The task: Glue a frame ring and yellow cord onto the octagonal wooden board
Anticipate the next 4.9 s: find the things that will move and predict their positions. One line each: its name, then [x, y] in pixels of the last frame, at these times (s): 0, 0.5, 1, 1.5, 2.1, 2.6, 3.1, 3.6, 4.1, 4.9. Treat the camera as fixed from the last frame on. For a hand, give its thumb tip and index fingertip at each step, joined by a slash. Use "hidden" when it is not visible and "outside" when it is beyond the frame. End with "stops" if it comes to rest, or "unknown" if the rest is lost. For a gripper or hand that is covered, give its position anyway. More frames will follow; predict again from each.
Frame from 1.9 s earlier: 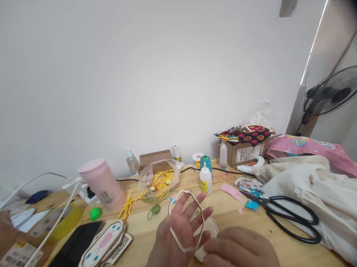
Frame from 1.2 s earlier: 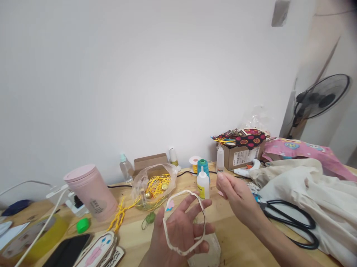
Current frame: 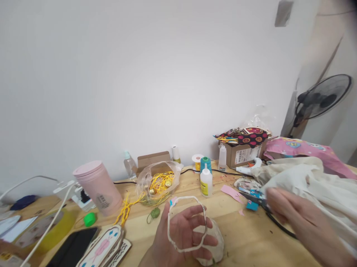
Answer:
thin white octagonal frame ring: [187, 224] [183, 219] [167, 199] [168, 200] [174, 206] [172, 183] [177, 195] [177, 197] [183, 201] hidden
white glue bottle with yellow label: [206, 182] [206, 182] [206, 182] [203, 179] [214, 179] [209, 133] [193, 147] [192, 151] [194, 152] [199, 143]
left hand: [173, 200]/[204, 209] [169, 199]/[200, 206] [154, 195]/[173, 182] [153, 194]/[174, 183] [159, 195]/[180, 186] [157, 175]/[179, 169] [162, 187]/[181, 177] [158, 189]/[181, 180] [164, 192]/[188, 183] unknown

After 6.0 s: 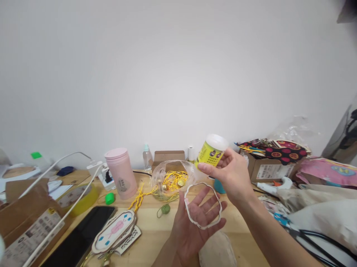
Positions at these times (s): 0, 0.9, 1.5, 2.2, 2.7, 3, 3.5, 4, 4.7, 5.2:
white glue bottle with yellow label: [210, 154] [209, 155] [211, 154] [208, 155] [201, 160] [198, 163] [199, 163] [216, 151] [235, 161] [234, 219]
right hand: [200, 166]/[207, 153] [199, 167]/[205, 152] [201, 166]/[208, 151] [198, 166]/[205, 151] [190, 173]/[199, 158] [186, 178]/[195, 159] [188, 177]/[196, 159] [203, 165]/[210, 149] [220, 173]/[226, 153] [218, 219]/[225, 192]

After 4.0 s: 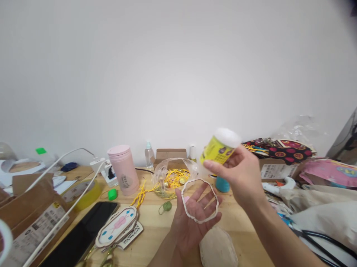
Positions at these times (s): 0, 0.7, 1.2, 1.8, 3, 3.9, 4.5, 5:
thin white octagonal frame ring: [200, 201] [202, 206] [203, 205] [208, 211] [213, 214] [211, 211] stops
white glue bottle with yellow label: [219, 150] [238, 160] [236, 218] [245, 226] [266, 190] [269, 187] [271, 187] [272, 189]
left hand: [178, 187]/[207, 183] [180, 192]/[208, 183] [184, 193]/[208, 185] [188, 194]/[214, 189] [193, 195]/[220, 193] [190, 195]/[218, 191] [190, 196]/[218, 191] [189, 193]/[216, 189]
right hand: [205, 164]/[213, 147] [222, 172]/[229, 152] [220, 218]/[227, 191] [235, 221]/[235, 206] [242, 195]/[251, 174] [246, 194]/[255, 174] [246, 193]/[257, 175] [247, 196]/[257, 174]

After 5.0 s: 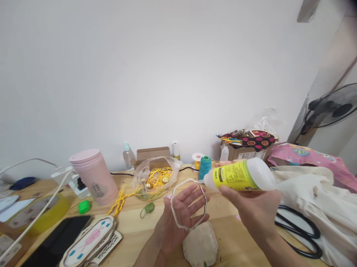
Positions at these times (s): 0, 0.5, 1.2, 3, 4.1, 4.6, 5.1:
thin white octagonal frame ring: [189, 205] [187, 204] [186, 203] [176, 197] stops
white glue bottle with yellow label: [239, 176] [240, 175] [236, 179] [231, 177] [228, 186] [226, 194] [225, 193]
left hand: [166, 192]/[195, 184] [164, 194]/[193, 183] [163, 193]/[192, 183] [154, 187]/[180, 178] stops
right hand: [219, 186]/[228, 164] [219, 186]/[228, 163] [216, 189]/[224, 168] [219, 183]/[222, 173] [211, 199]/[218, 175] [210, 210]/[215, 184] [207, 212]/[214, 184]

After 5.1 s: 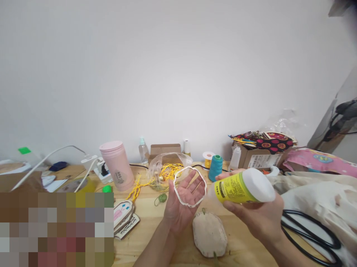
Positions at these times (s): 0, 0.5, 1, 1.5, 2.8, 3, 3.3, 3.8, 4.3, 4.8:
thin white octagonal frame ring: [190, 187] [191, 187] [190, 187] [190, 187] [196, 189] [199, 190] [199, 191] [201, 194] [205, 199] [207, 202]
white glue bottle with yellow label: [241, 187] [237, 196] [242, 189] [238, 190] [234, 206] [233, 207] [235, 209] [237, 206] [240, 204] [244, 206]
left hand: [171, 177]/[194, 170] [173, 177]/[195, 171] [171, 177]/[193, 171] [171, 177]/[194, 170] [180, 178]/[201, 174] [183, 180]/[204, 176] [183, 180]/[203, 176] [185, 180]/[206, 178] [190, 184]/[213, 184] [191, 186]/[216, 186]
right hand: [222, 202]/[230, 178] [220, 209]/[226, 184] [223, 201]/[230, 179] [223, 204]/[229, 179] [216, 222]/[223, 190] stops

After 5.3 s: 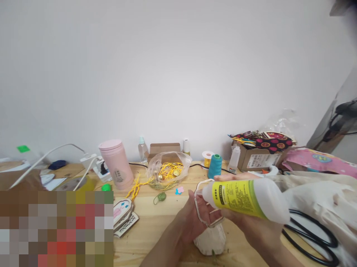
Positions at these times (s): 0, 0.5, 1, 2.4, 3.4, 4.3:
thin white octagonal frame ring: [209, 202] [205, 200] [205, 194] [179, 181] [190, 184] [192, 236]
white glue bottle with yellow label: [244, 198] [244, 197] [231, 236] [265, 187] hidden [231, 192]
left hand: [192, 185]/[219, 188] [188, 186]/[216, 184] [190, 182]/[210, 181] [159, 175]/[182, 164] [178, 174]/[191, 168] [188, 213]/[194, 201]
right hand: [223, 209]/[234, 181] [225, 213]/[234, 181] [220, 231]/[221, 207] [240, 187]/[246, 164] unknown

